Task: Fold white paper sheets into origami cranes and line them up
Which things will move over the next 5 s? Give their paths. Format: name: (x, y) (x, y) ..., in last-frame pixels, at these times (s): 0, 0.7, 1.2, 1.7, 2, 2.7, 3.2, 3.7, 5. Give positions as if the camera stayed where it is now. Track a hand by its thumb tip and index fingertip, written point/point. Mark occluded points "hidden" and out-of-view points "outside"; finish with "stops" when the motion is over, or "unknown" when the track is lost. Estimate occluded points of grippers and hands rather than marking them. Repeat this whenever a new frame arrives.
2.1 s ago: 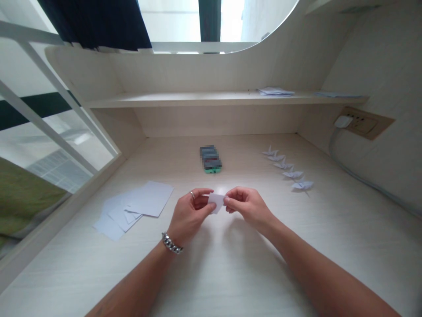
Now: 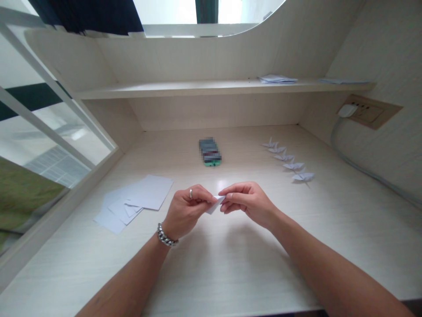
left hand: (216, 202)/(217, 204) (214, 202)/(218, 190) (218, 200)/(215, 192) (219, 197)/(216, 191) (220, 201)/(214, 191) (222, 208)/(218, 195) (220, 204)/(213, 191) (216, 200)/(208, 188) (218, 199)/(216, 193)
right hand: (224, 196)/(219, 196) (220, 197)/(219, 199) (218, 198)/(218, 201) (217, 196)/(217, 200) (216, 199)/(219, 202) (218, 201)/(221, 207) (218, 197)/(221, 207) (219, 197)/(224, 207) (218, 198)/(220, 206)

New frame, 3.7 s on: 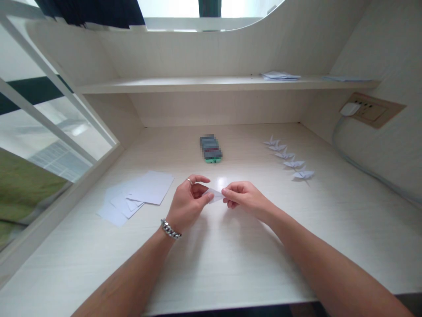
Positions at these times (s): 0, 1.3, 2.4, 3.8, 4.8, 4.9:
partly folded white origami paper: (215, 195) (216, 195) (212, 195) (218, 206) (222, 196) (222, 198)
left hand: (216, 195)/(209, 183) (218, 194)/(216, 189) (217, 192)/(216, 196) (220, 200)/(220, 208) (223, 195)/(222, 200) (224, 196)/(223, 201)

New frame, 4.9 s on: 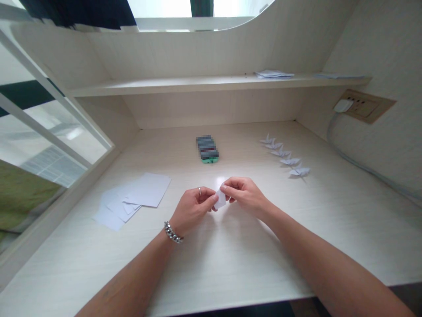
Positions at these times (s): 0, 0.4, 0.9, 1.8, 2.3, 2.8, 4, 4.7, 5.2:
partly folded white origami paper: (220, 198) (221, 203) (215, 186) (216, 184) (215, 185) (215, 185) (220, 199) stops
left hand: (221, 197)/(220, 201) (222, 201)/(219, 209) (219, 195)/(217, 191) (213, 189)/(213, 193) (220, 194)/(215, 186) (212, 188)/(214, 191) (220, 193)/(219, 198) (220, 198)/(216, 198) (219, 198)/(218, 200)

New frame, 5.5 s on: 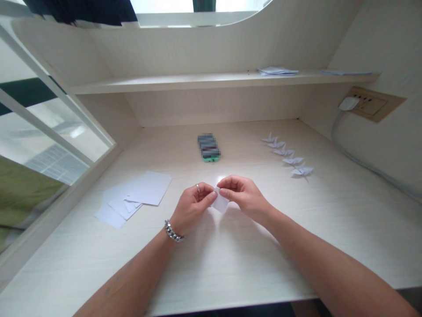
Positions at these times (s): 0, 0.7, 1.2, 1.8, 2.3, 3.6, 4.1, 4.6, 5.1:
partly folded white origami paper: (220, 201) (215, 198) (216, 201) (214, 206) (215, 187) (211, 188) (214, 189) (212, 190) (216, 191)
left hand: (220, 194)/(217, 196) (215, 191)/(213, 189) (213, 192)/(213, 192) (216, 198)/(216, 199) (219, 196)/(212, 174) (210, 183)/(204, 183) (211, 186)/(207, 183) (215, 195)/(213, 181) (213, 195)/(216, 184)
right hand: (218, 192)/(219, 188) (215, 195)/(214, 191) (217, 190)/(215, 190) (217, 205)/(217, 196) (220, 191)/(227, 188) (216, 193)/(215, 196) (218, 194)/(220, 184) (222, 193)/(216, 187) (225, 193)/(219, 191)

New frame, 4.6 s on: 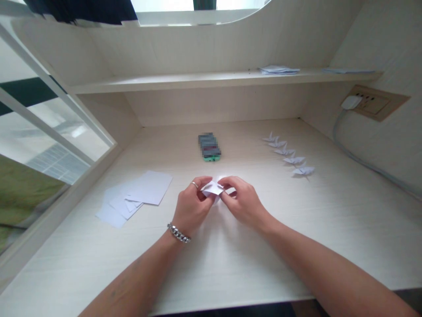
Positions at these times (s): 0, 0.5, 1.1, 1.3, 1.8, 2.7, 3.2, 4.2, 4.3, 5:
left hand: (216, 195)/(213, 181) (214, 195)/(217, 183) (213, 194)/(217, 183) (211, 195)/(217, 184) (206, 195)/(214, 182) (216, 190)/(216, 186) (221, 195)/(214, 177) (220, 192)/(218, 185) stops
right hand: (223, 193)/(217, 187) (226, 193)/(219, 191) (224, 195)/(219, 195) (223, 198)/(220, 202) (221, 199)/(218, 204) (226, 183)/(220, 182) (220, 193)/(217, 188) (217, 196)/(215, 188) (217, 196)/(215, 189) (221, 190)/(219, 187)

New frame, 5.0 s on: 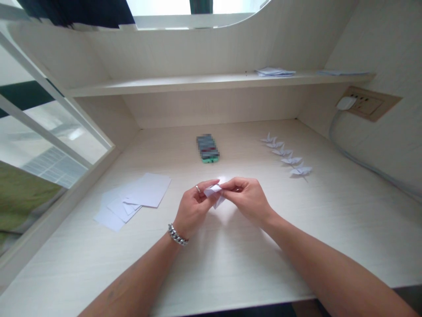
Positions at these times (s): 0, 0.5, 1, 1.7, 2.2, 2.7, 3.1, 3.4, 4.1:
left hand: (221, 193)/(220, 182) (221, 194)/(220, 191) (221, 205)/(220, 206) (214, 193)/(212, 182) (213, 194)/(212, 182) (218, 196)/(216, 189) (220, 193)/(216, 188) (216, 195)/(213, 189) (214, 185)/(218, 187)
right hand: (219, 191)/(218, 188) (220, 193)/(215, 191) (219, 192)/(216, 192) (216, 192)/(218, 182) (217, 193)/(215, 180) (221, 191)/(216, 187) stops

